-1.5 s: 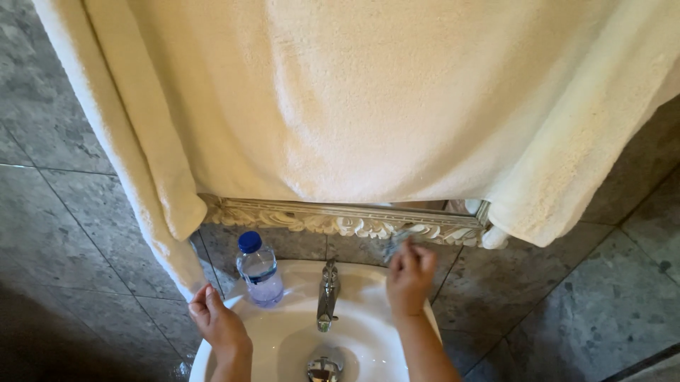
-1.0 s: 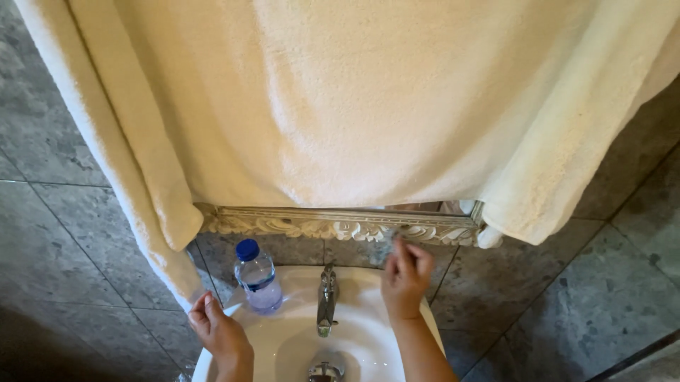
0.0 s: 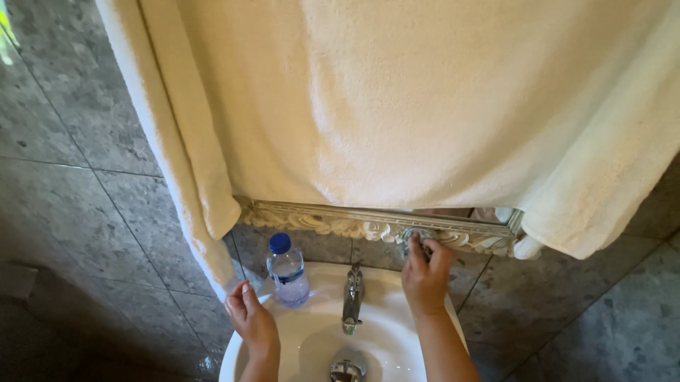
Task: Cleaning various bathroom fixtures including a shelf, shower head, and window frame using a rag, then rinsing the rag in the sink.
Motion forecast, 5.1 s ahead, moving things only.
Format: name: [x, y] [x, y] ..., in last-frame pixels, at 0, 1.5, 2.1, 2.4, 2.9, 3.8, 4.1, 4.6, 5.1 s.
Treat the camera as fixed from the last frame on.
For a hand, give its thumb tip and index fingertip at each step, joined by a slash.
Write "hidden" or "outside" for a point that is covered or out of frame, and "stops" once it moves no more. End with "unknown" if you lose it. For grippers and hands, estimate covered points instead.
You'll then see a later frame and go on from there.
gray-green patterned rag: [416, 243] [389, 254] [389, 247] [381, 246] [369, 249] [367, 242] [384, 252] [395, 253] [333, 284]
clear plastic bottle with blue cap: [288, 273] [288, 273] [288, 273] [288, 273] [288, 273] [288, 273] [288, 273] [285, 281] [262, 304]
left hand: [246, 288]/[248, 285] [243, 290]/[247, 287] [245, 292]/[254, 287] [245, 294]/[253, 288] [248, 293]/[254, 288] [260, 291]/[254, 285] [297, 295]/[262, 280] [305, 299]/[264, 282] [277, 322]/[254, 303]
right hand: [417, 251]/[416, 234] [392, 265]/[389, 243] [387, 259]/[382, 240] [382, 263]/[375, 242] [372, 265]/[362, 246] [367, 264]/[356, 243] [382, 267]/[372, 252] [397, 270]/[383, 250] [344, 291]/[328, 271]

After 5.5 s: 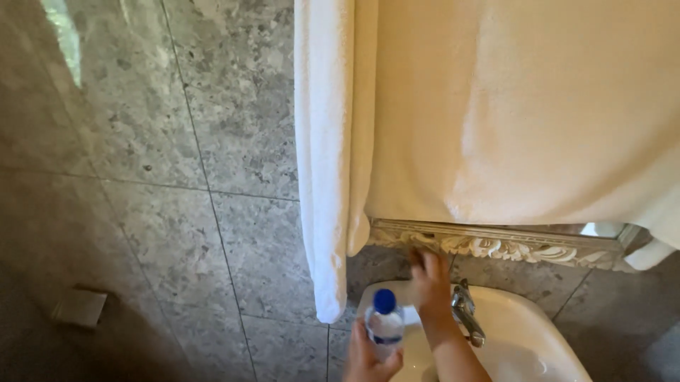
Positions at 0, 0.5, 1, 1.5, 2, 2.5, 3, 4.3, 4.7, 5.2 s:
gray-green patterned rag: [422, 251] [423, 257] [422, 248] [405, 252] [387, 244] [393, 248] [401, 239] [413, 256] [405, 262] [438, 247]
clear plastic bottle with blue cap: [385, 326] [378, 323] [375, 311] [378, 309] [378, 307] [376, 308] [381, 303] [368, 310] stops
left hand: [396, 348]/[372, 317] [390, 342]/[369, 309] [388, 335]/[361, 306] [390, 335]/[365, 305] [390, 332]/[371, 303] [389, 330]/[368, 302] [393, 329]/[363, 301] [386, 332]/[357, 304] [383, 336]/[354, 309] [383, 337]/[353, 308]
right hand: [414, 274]/[412, 250] [416, 273]/[419, 248] [416, 263]/[419, 245] [401, 270]/[401, 260] [384, 251]/[382, 240] [374, 250]/[370, 239] [397, 249]/[394, 236] [413, 255]/[418, 250] [400, 259]/[403, 249] [436, 253]/[443, 245]

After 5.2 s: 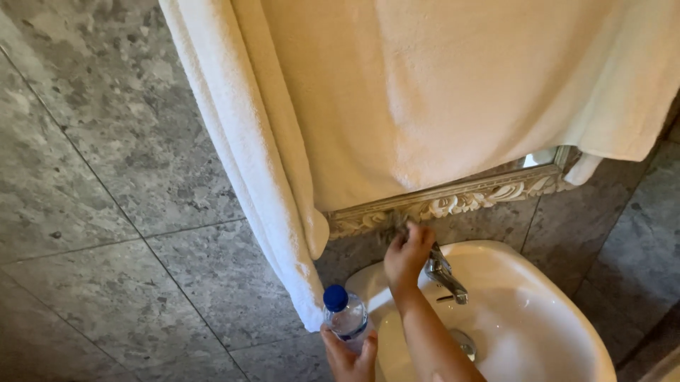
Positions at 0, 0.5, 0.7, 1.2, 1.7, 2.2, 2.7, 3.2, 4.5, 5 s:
gray-green patterned rag: [395, 230] [431, 350] [460, 330] [462, 336] [485, 328] [483, 304] [466, 312] [472, 318] hidden [562, 349]
clear plastic bottle with blue cap: [346, 318] [366, 283] [376, 264] [391, 261] [403, 271] stops
chrome faucet lever: [433, 248] [433, 248] [433, 248] [433, 248] [433, 248] [433, 248] [433, 248] [451, 252] [452, 263] [452, 263]
left hand: [369, 335]/[331, 317] [385, 301]/[359, 281] [394, 281]/[368, 257] [421, 279]/[390, 258] [483, 269]/[478, 264] [489, 317]/[465, 296] [491, 332]/[486, 327] [493, 322]/[485, 336] [533, 364]/[523, 359] [549, 359]/[540, 344]
right hand: [395, 236]/[399, 226] [433, 337]/[426, 326] [468, 325]/[459, 310] [461, 317]/[454, 315] [481, 303]/[477, 308] [487, 303]/[480, 292] [482, 314]/[473, 309] [494, 264]/[477, 238] [537, 341]/[535, 335] [571, 371]/[554, 345]

